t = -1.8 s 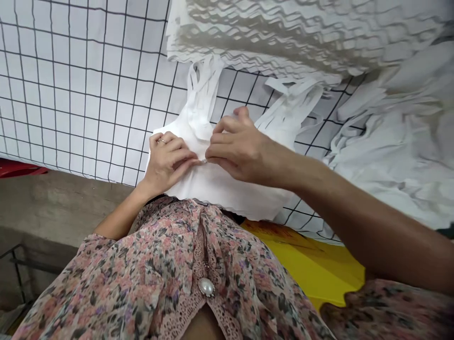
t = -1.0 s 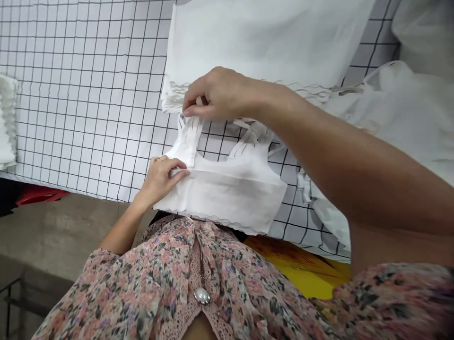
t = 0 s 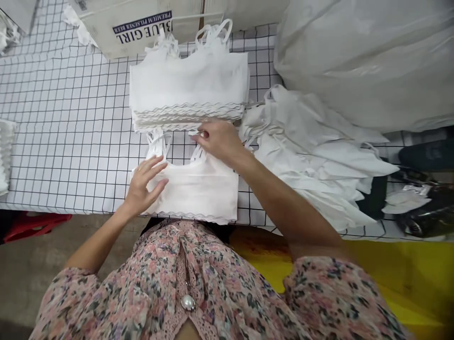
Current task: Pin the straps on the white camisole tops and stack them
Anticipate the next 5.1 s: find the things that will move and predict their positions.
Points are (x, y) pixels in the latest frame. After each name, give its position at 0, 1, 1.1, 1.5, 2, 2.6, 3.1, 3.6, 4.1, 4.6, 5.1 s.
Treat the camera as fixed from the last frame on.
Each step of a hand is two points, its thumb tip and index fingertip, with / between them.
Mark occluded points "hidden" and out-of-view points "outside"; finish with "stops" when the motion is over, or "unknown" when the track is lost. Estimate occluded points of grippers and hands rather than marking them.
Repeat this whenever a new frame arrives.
small stack of white camisole tops: (192, 191) (182, 190) (179, 189) (177, 191) (194, 192) (195, 199) (196, 199) (195, 204) stops
left hand: (166, 180)/(168, 166) (226, 132)/(219, 136) (228, 120)/(224, 127) (241, 37)/(235, 47) (241, 134)/(243, 138) (229, 164)/(217, 170) (215, 175)/(210, 175) (206, 182)/(204, 182) (208, 183)/(206, 185) (206, 184)/(205, 186) (208, 184)/(202, 187)
right hand: (194, 137)/(197, 136) (196, 195)/(193, 171) (195, 199)/(193, 173) (193, 198)/(190, 173) (244, 154)/(244, 133) (225, 167)/(213, 154) (219, 170)/(221, 173) (214, 175)/(214, 180) (212, 179)/(211, 184) (207, 181)/(208, 184) (201, 185)/(205, 186)

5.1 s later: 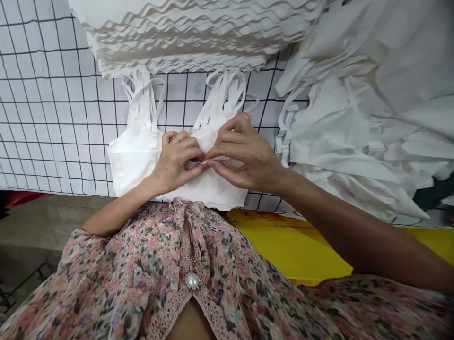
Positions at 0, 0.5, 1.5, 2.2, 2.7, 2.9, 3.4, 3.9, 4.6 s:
small stack of white camisole tops: (190, 186) (188, 180) (183, 172) (180, 164) (174, 174) (179, 163) (214, 108) hidden outside
left hand: (209, 162)/(202, 164) (208, 163)/(196, 165) (180, 189)/(176, 155) (133, 177)/(119, 174) (131, 165)/(127, 166) (127, 162)/(121, 165) unknown
right hand: (200, 168)/(206, 166) (230, 65)/(237, 72) (183, 193)/(194, 158) (207, 186)/(210, 160) (167, 187)/(179, 152) (175, 174)/(174, 150) (348, 107)/(347, 74) unknown

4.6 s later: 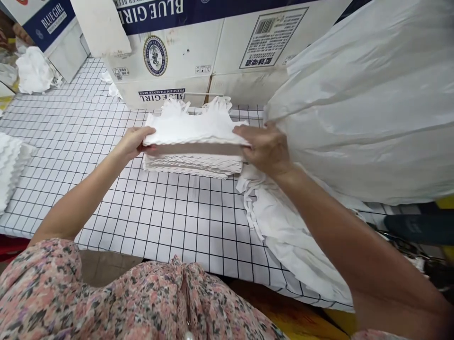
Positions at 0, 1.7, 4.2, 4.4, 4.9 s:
small stack of white camisole tops: (196, 132) (193, 133) (202, 143) stops
white camisole top: hidden hidden (327, 240) (266, 258) (223, 226)
left hand: (157, 131)/(154, 133) (157, 129)/(151, 144) unknown
right hand: (242, 142)/(230, 133) (229, 135)/(219, 149) (331, 202)/(324, 190) (253, 234)/(247, 210) (244, 238)/(239, 221)

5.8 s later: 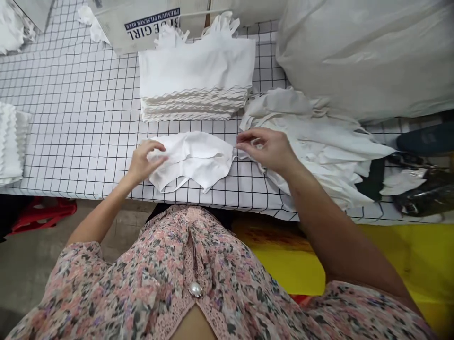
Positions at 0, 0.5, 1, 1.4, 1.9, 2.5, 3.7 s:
white camisole top: (192, 159) (190, 163) (187, 166) (182, 168) (187, 155) (228, 126) (213, 22)
left hand: (164, 156)/(162, 150) (160, 169)/(159, 171) (162, 152)/(160, 149) (163, 150)/(159, 151) (183, 140)/(170, 132) (202, 153)/(196, 144) unknown
right hand: (232, 147)/(232, 142) (221, 168)/(221, 169) (206, 152)/(206, 147) (179, 156)/(180, 149) (182, 142)/(192, 138) (242, 71)/(245, 73) outside

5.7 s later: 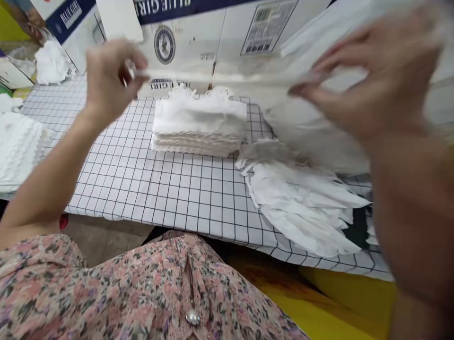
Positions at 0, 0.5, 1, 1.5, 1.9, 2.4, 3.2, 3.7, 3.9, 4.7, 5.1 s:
white camisole top: (220, 77) (200, 179) (197, 194) (198, 201) (193, 201) (192, 199) (189, 197) (198, 203) (200, 205) (196, 204) (197, 196)
left hand: (143, 72)/(139, 71) (151, 182)/(156, 185) (165, 210)/(180, 199) (180, 211)/(181, 192) (160, 143)/(162, 138) (161, 131)/(164, 137) (185, 171)/(183, 180) (181, 191)/(179, 186) (183, 191)/(179, 190) (182, 191)/(179, 192) (179, 190)/(175, 192)

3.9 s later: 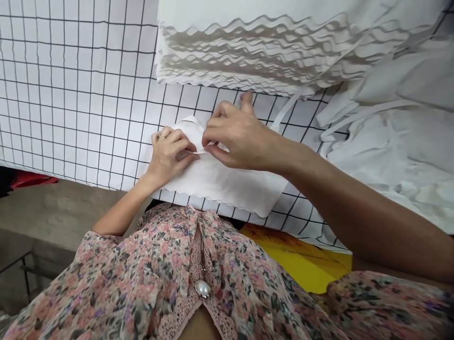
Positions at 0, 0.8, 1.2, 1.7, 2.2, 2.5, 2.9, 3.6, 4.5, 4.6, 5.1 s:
white camisole top: (221, 179) (217, 180) (222, 173) (216, 170) (216, 170) (212, 168) (226, 172) (227, 181) (229, 186) (227, 189) (232, 182)
left hand: (197, 154)/(191, 152) (196, 156)/(191, 157) (191, 155)/(185, 155) (183, 155)/(180, 135) (173, 170)/(172, 141) (261, 82)/(277, 68) (307, 96)/(306, 100) (295, 123)/(303, 133) (292, 122)/(297, 130) (294, 122)/(300, 129) (286, 177)/(277, 175)
right hand: (200, 145)/(203, 153) (194, 147)/(192, 155) (194, 117)/(195, 112) (192, 104)/(173, 88) (254, 185)/(277, 152) outside outside (297, 153)/(287, 147) (263, 170)/(272, 169) (265, 191)/(265, 187) (304, 161)/(291, 158)

